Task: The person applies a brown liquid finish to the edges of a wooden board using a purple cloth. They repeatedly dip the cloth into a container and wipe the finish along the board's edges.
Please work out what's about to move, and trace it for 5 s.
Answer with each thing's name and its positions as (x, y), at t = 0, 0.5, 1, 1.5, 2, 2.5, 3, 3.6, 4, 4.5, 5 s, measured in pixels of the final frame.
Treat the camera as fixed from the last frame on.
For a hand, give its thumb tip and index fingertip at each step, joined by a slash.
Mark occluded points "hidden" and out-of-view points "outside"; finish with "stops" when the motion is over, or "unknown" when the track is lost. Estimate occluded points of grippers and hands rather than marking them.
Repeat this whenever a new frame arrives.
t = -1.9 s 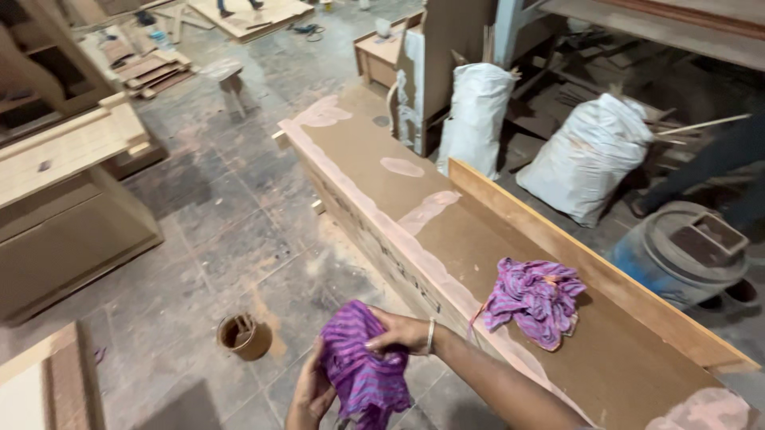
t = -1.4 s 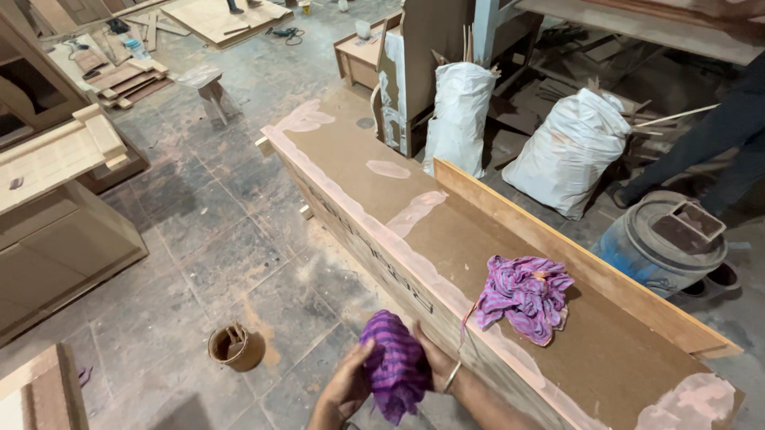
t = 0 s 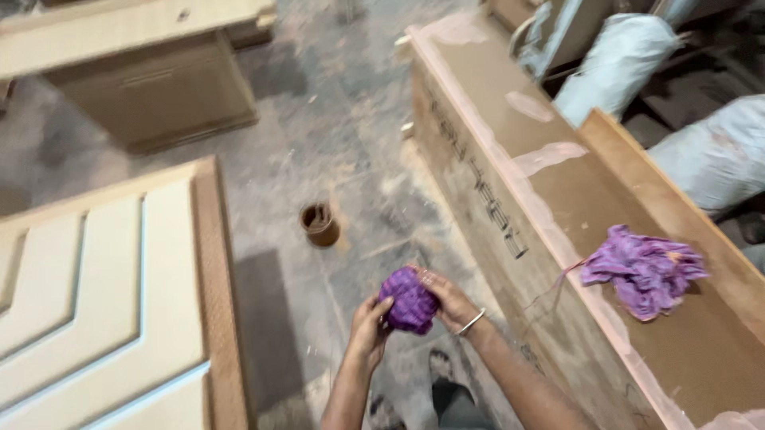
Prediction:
wadded purple striped cloth: (409, 301) (402, 324) (448, 350) (402, 379) outside outside outside outside outside (259, 254) (245, 256)
left hand: (391, 297)/(395, 290) (375, 323)/(372, 311) (426, 341)/(409, 325) (377, 385)/(376, 375) outside outside outside outside (258, 417)/(273, 410) (223, 241)/(223, 237) (217, 212)/(216, 203)
right hand: (422, 279)/(412, 268) (402, 312)/(408, 284) (457, 336)/(444, 323) (405, 371)/(393, 354) outside/(276, 414) outside outside outside (198, 406)/(177, 412) (258, 249)/(255, 245) (248, 263)/(241, 248)

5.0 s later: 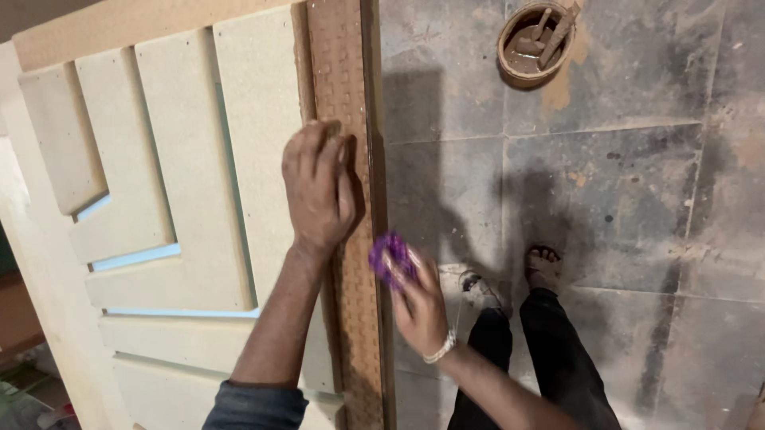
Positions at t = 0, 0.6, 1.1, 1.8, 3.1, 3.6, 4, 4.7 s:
wadded purple striped cloth: (391, 259) (383, 30) outside outside (414, 75) (400, 261) outside (365, 291)
left hand: (340, 157)/(339, 130) (353, 172)/(349, 134) (367, 170)/(364, 130) (367, 165)/(356, 123) (360, 166)/(349, 124) (356, 157)/(350, 121) (354, 165)/(346, 122) (309, 183)/(301, 144)
right hand: (394, 268)/(385, 245) (399, 55)/(380, 19) outside outside (410, 97)/(396, 56) (396, 275)/(386, 248) outside (372, 308)/(343, 297)

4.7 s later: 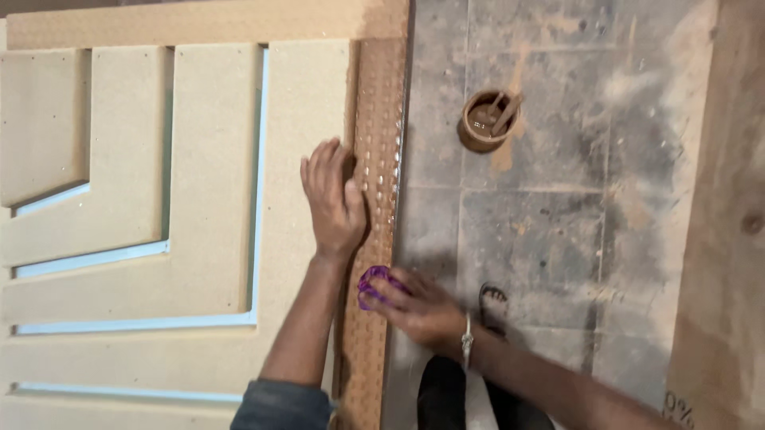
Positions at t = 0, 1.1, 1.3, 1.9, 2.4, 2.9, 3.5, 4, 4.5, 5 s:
wadded purple striped cloth: (379, 287) (407, 374) (453, 392) outside outside outside outside (414, 375) outside (409, 352)
left hand: (351, 179)/(345, 148) (316, 260)/(317, 239) (358, 347)/(365, 324) outside outside outside outside outside outside/(376, 412) outside/(386, 406)
right hand: (382, 305)/(360, 291) (421, 387)/(407, 353) (476, 421)/(457, 385) outside outside outside outside (413, 377)/(416, 353) outside (408, 363)/(406, 359)

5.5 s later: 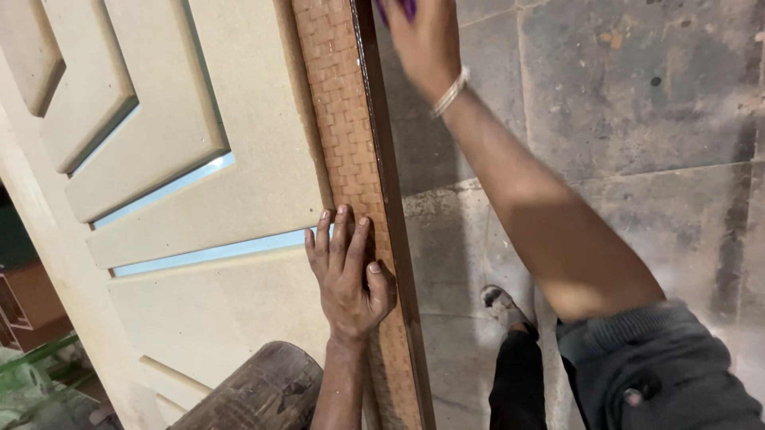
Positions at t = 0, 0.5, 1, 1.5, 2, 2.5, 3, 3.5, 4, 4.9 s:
wadded purple striped cloth: (396, 10) (387, 40) (403, 181) (417, 298) (435, 427) outside outside outside outside (446, 369)
left hand: (369, 260)/(363, 218) (369, 259)/(360, 216) (363, 261)/(350, 218) (352, 262)/(345, 221) (363, 312)/(347, 281) outside outside outside outside outside
right hand: (390, 1)/outside (391, 65)/(373, 24) unknown

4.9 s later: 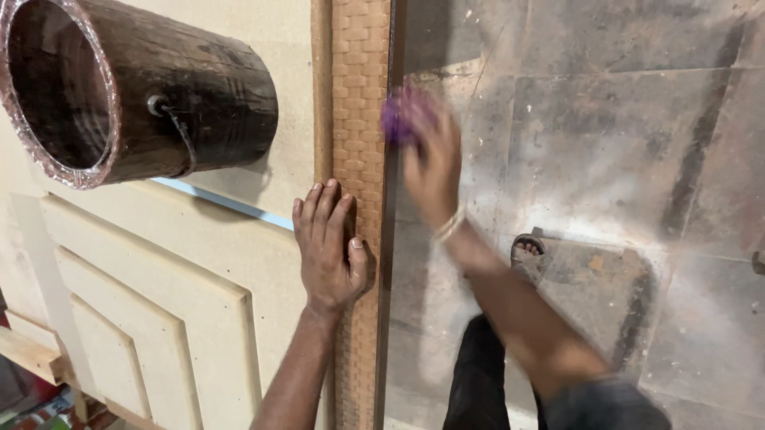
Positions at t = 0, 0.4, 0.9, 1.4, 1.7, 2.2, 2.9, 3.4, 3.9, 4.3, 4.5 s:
wadded purple striped cloth: (406, 116) (399, 223) (398, 216) outside (388, 328) outside outside (350, 407) outside (346, 231) (361, 4)
left hand: (354, 235)/(346, 194) (349, 242)/(346, 200) (336, 354)/(332, 328) (342, 413)/(336, 381) (344, 415)/(338, 385) (347, 403)/(337, 379) (343, 408)/(329, 381) (303, 407)/(291, 374) outside (288, 372)/(281, 346) (189, 263)/(174, 247)
right hand: (415, 142)/(405, 111) (413, 242)/(397, 222) (408, 239)/(396, 220) outside (395, 354)/(382, 347) outside outside outside/(348, 410) outside (380, 236)/(342, 222) (394, 15)/outside

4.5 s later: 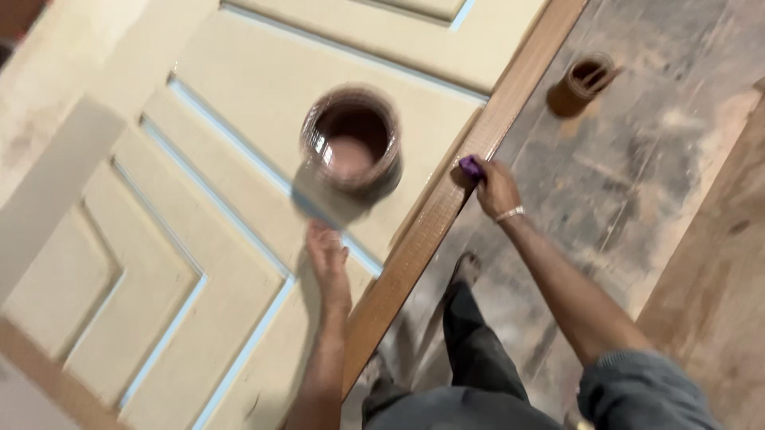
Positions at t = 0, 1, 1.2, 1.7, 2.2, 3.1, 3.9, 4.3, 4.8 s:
wadded purple striped cloth: (471, 168) (496, 133) (536, 59) outside outside outside hidden hidden outside
brown-stained metal can of finish: (350, 143) (434, 89) (483, 40) outside outside outside outside outside outside
left hand: (334, 235)/(315, 221) (428, 106)/(392, 90) (476, 56)/(435, 38) outside outside outside outside outside outside
right hand: (482, 182)/(475, 158) (511, 136)/(497, 127) (556, 69)/(544, 63) outside outside outside outside outside outside

